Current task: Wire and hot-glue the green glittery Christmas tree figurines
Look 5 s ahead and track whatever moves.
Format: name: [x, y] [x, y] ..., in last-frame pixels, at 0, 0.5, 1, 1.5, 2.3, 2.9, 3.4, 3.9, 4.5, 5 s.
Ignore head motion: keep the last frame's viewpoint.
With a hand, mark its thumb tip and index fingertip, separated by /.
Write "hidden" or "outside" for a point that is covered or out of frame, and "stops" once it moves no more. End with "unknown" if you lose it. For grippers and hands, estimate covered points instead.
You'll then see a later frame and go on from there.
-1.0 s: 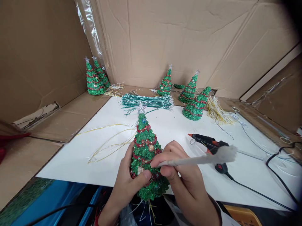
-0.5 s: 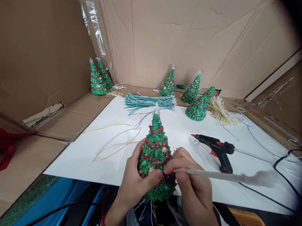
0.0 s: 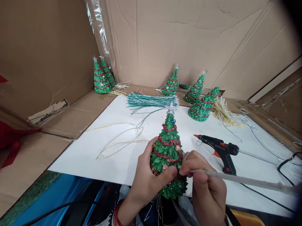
green glittery Christmas tree figurine: [168, 157] [168, 157] [172, 159] [167, 157] [146, 143] stops
white tape-wrapped pointed tool: [238, 180] [241, 181] [244, 172] [241, 164] [230, 208] [181, 205] [183, 201] [176, 199] [171, 200] [190, 194]
left hand: [180, 168]/[168, 139] [180, 168]/[166, 139] [186, 170]/[175, 142] [178, 164]/[167, 139] [136, 134]/[146, 133] [132, 135]/[141, 133] stops
right hand: [200, 173]/[181, 179] [201, 172]/[182, 180] [211, 171]/[192, 183] [199, 164]/[181, 178] [195, 174]/[186, 165] [160, 189]/[166, 186] [159, 185]/[171, 186] [157, 189]/[168, 185] [147, 191]/[163, 183] [163, 173]/[174, 179]

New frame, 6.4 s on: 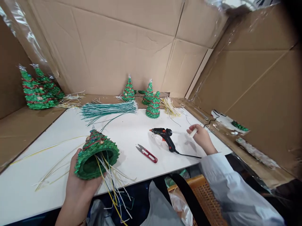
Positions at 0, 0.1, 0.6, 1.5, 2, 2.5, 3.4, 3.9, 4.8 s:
green glittery Christmas tree figurine: hidden [97, 154] [97, 155] [101, 157] [109, 157] [109, 157] [109, 157] [111, 155] [113, 175]
white tape-wrapped pointed tool: [193, 132] [184, 123] [183, 130] [173, 169] [155, 176] [155, 177] [147, 190] [156, 180] [150, 176]
yellow and white wire pair: hidden hidden hidden [154, 147] [146, 148] [153, 149] [166, 183] [179, 162] [168, 158]
right hand: [185, 129]/[187, 126] [178, 121]/[180, 118] [166, 111]/[169, 109] [149, 148]/[153, 162] [137, 159]/[138, 168] [137, 163]/[136, 172] [128, 186]/[125, 188] [145, 162]/[143, 168] [134, 164]/[133, 171]

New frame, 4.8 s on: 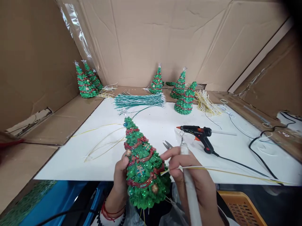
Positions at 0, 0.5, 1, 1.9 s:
white tape-wrapped pointed tool: [190, 185] [173, 182] [174, 181] [182, 181]
yellow and white wire pair: [219, 171] [212, 179] [197, 188] [204, 172]
left hand: [127, 156]/[140, 147] [128, 156]/[141, 148] [134, 152]/[145, 148] [134, 150]/[145, 148]
right hand: [169, 165]/[167, 171] [158, 158]/[155, 166] [161, 162]/[156, 170] [154, 167]/[157, 162]

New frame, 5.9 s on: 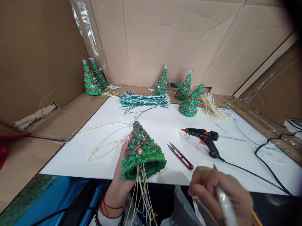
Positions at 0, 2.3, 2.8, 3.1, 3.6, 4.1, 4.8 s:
green glittery Christmas tree figurine: hidden [129, 160] [128, 167] [132, 163] [138, 157] [143, 162] [146, 163]
white tape-wrapped pointed tool: [226, 204] [164, 147] [154, 133] [156, 138] stops
red thread snips: hidden hidden hidden [175, 150] [182, 166] [177, 166] [174, 166]
right hand: [184, 182]/[198, 198] [181, 140]/[175, 140] [164, 143]/[164, 136] [172, 149]/[173, 141] [178, 156]/[179, 166] [164, 167]/[163, 169] [162, 164]/[162, 173]

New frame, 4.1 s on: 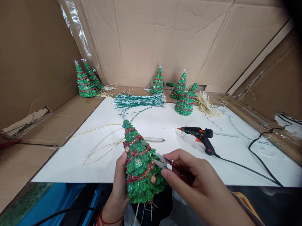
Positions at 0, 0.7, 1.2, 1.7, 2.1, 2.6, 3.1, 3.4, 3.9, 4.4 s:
green glittery Christmas tree figurine: [140, 164] [143, 165] [143, 165] [140, 162] [139, 162] [142, 161] [147, 160] stops
red thread snips: [172, 167] [169, 167] [170, 167] [176, 155] [172, 153] stops
black and orange hot glue gun: [201, 134] [201, 134] [201, 134] [201, 134] [201, 134] [198, 134] [205, 157] [201, 161] stops
left hand: [128, 150]/[140, 148] [128, 152]/[142, 149] [129, 151]/[143, 150] [129, 146]/[139, 144] [128, 147]/[140, 145] [133, 145]/[144, 146] [140, 144]/[149, 145] stops
right hand: [160, 169]/[159, 171] [158, 166]/[159, 175] [158, 166]/[160, 175] [168, 154]/[167, 155] [188, 149]/[191, 154] [191, 140]/[195, 143] [185, 156]/[191, 162] [188, 157]/[195, 166] stops

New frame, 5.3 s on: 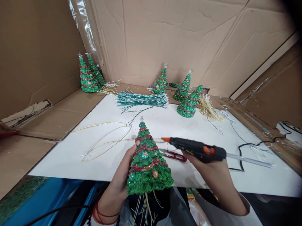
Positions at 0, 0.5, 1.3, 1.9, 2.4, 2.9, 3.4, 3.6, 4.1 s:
green glittery Christmas tree figurine: [148, 160] [142, 157] [144, 157] [148, 166] [147, 161] [151, 160] stops
black and orange hot glue gun: [199, 150] [197, 141] stops
left hand: [141, 144]/[148, 143] [134, 140]/[141, 141] [131, 141]/[141, 141] [137, 152]/[133, 171] [140, 159]/[133, 146] [157, 163]/[154, 143] [160, 165]/[156, 146] [162, 166]/[157, 147] [161, 165]/[157, 149]
right hand: [184, 150]/[188, 154] [194, 151]/[201, 150] [153, 168]/[151, 186] [155, 175]/[152, 188] [154, 172]/[148, 182] [157, 170]/[150, 182] [156, 169]/[148, 178] [157, 170]/[148, 178] [151, 174]/[144, 181]

